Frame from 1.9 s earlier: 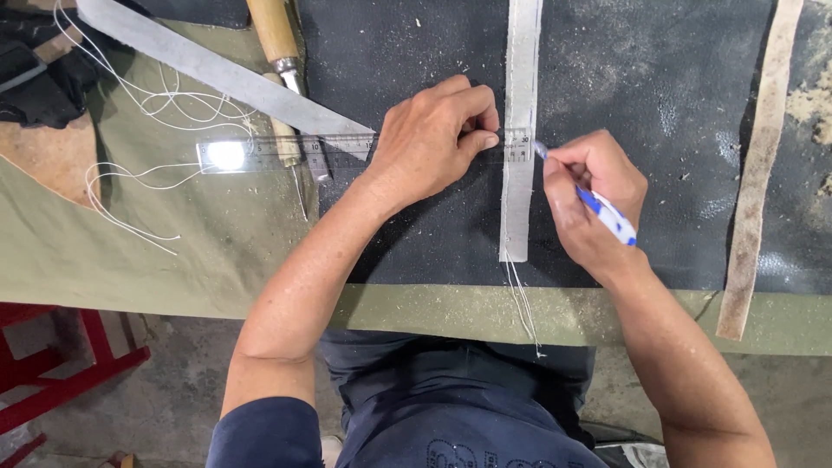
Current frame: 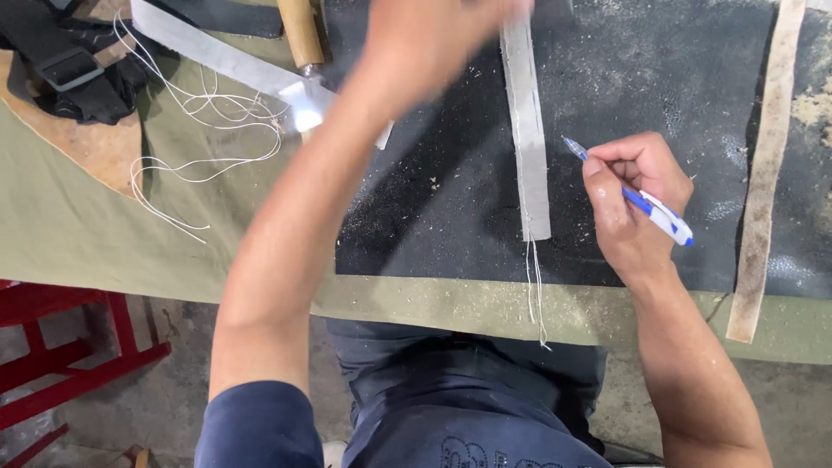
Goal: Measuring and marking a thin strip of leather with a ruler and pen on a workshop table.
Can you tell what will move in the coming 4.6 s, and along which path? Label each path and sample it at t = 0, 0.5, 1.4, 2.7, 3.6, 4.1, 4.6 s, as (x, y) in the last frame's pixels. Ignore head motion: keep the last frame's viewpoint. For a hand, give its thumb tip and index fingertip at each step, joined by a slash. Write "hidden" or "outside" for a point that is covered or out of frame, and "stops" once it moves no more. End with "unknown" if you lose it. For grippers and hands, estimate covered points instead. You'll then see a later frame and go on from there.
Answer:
clear plastic ruler: (422, 52) (396, 189) (386, 183) (388, 180) (388, 182) (388, 201) (393, 204)
blue and white pen: (632, 195) (632, 196) (616, 193) (604, 198) (603, 200) (637, 195) (630, 199)
left hand: (513, 45)/(503, 23) (502, 158)/(501, 149) (496, 156)/(497, 146) (500, 156)/(497, 146) (500, 157)/(501, 145) (503, 183)/(497, 173) (502, 183)/(500, 174)
right hand: (596, 159)/(595, 160) (593, 160)/(593, 163) (575, 161)/(575, 162) (566, 166)/(563, 172) (565, 167)/(562, 175) (603, 167)/(599, 170) (590, 167)/(592, 174)

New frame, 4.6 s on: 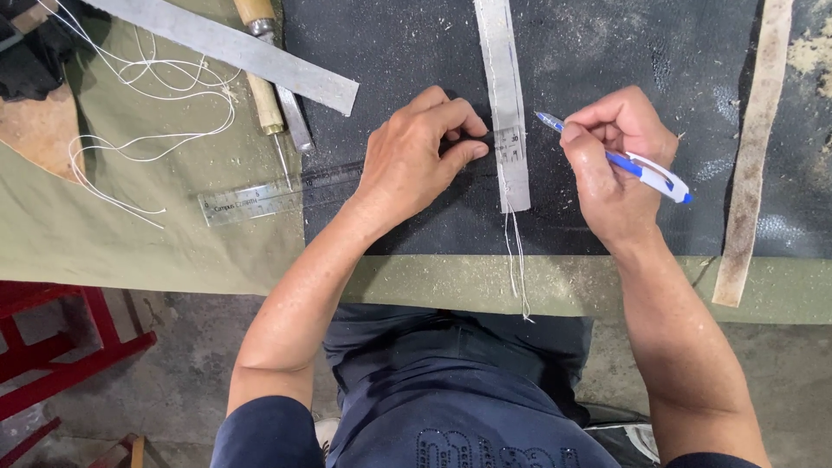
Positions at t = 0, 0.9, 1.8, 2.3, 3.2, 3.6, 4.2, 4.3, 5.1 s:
clear plastic ruler: (363, 175) (361, 176) (360, 174) (359, 172) (359, 174) (361, 203) (365, 198) stops
blue and white pen: (615, 159) (600, 173) (592, 176) (589, 188) (584, 209) (607, 190) (609, 186) (615, 189) (603, 201)
left hand: (479, 147)/(477, 138) (479, 147)/(476, 136) (479, 148)/(476, 136) (479, 146)/(477, 137) (473, 145)/(477, 133) (476, 174)/(474, 161) (482, 172)/(481, 162) stops
right hand: (573, 126)/(575, 133) (559, 145)/(562, 148) (551, 146)/(554, 150) (548, 157)/(549, 166) (547, 165)/(544, 176) (574, 157)/(575, 164) (570, 161)/(570, 164) (572, 166)/(574, 167) (561, 174)/(563, 179)

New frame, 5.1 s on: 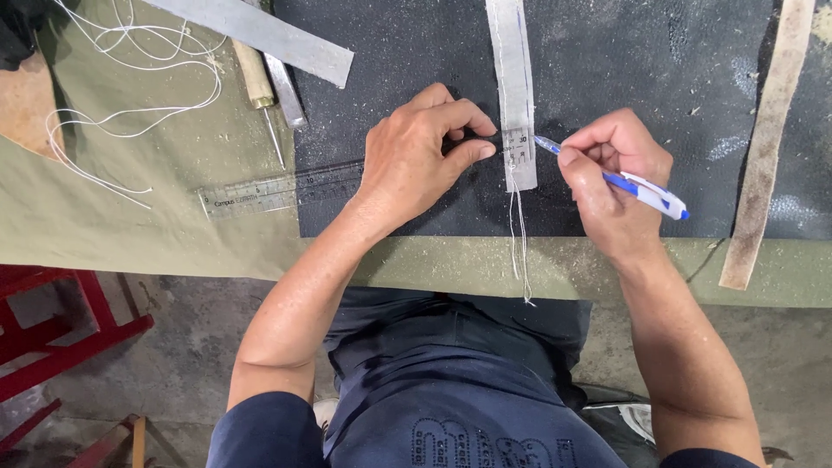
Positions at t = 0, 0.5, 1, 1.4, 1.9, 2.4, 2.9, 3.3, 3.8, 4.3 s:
clear plastic ruler: (365, 175) (363, 175) (362, 176) (359, 176) (362, 176) (365, 196) (366, 196) (370, 204) stops
blue and white pen: (612, 178) (612, 175) (597, 185) (593, 206) (574, 206) (613, 198) (611, 197) (611, 195) (609, 196) (603, 201)
left hand: (487, 145)/(487, 135) (486, 145)/(487, 136) (486, 145)/(486, 135) (489, 144)/(485, 135) (488, 143)/(485, 132) (489, 162)/(486, 153) (489, 168)/(487, 155) (487, 168)/(489, 156) (490, 170)/(495, 156) (491, 170)/(497, 156)
right hand: (568, 149)/(571, 155) (567, 148)/(571, 154) (558, 150)/(560, 157) (560, 174)/(556, 184) (553, 167)/(548, 179) (577, 168)/(578, 173) (572, 167)/(574, 175) (570, 160)/(572, 169) (568, 161)/(570, 171) (562, 164)/(565, 176)

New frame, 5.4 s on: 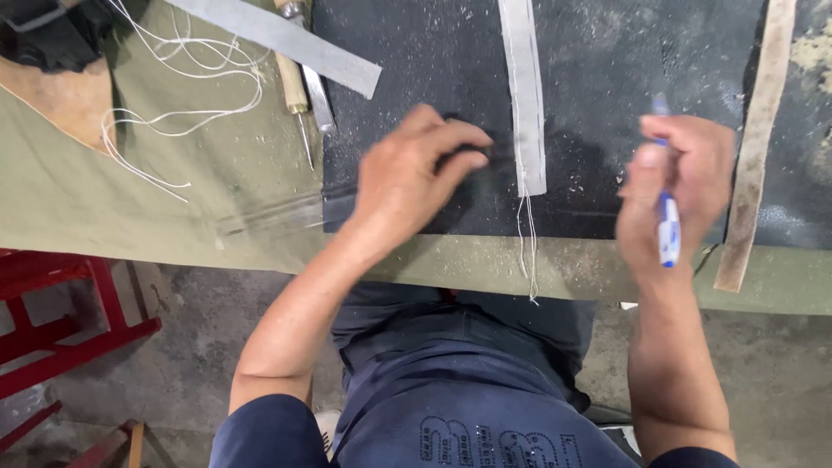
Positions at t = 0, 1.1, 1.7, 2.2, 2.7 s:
clear plastic ruler: (370, 190) (219, 63) stops
blue and white pen: (664, 185) (748, 227) (796, 155) (550, 186) (717, 197)
gray stitched leather strip with threads: (525, 78) (525, 78) (515, 8) (516, 7) (515, 16)
tan leather strip: (759, 130) (754, 31) (696, 20) (692, 32) (692, 32)
left hand: (476, 149)/(482, 135) (646, 165)/(653, 115) outside outside outside
right hand: (656, 143)/(645, 136) (718, 173)/(726, 201) (764, 122)/(768, 138) (528, 170)/(541, 174) (654, 177)/(684, 169)

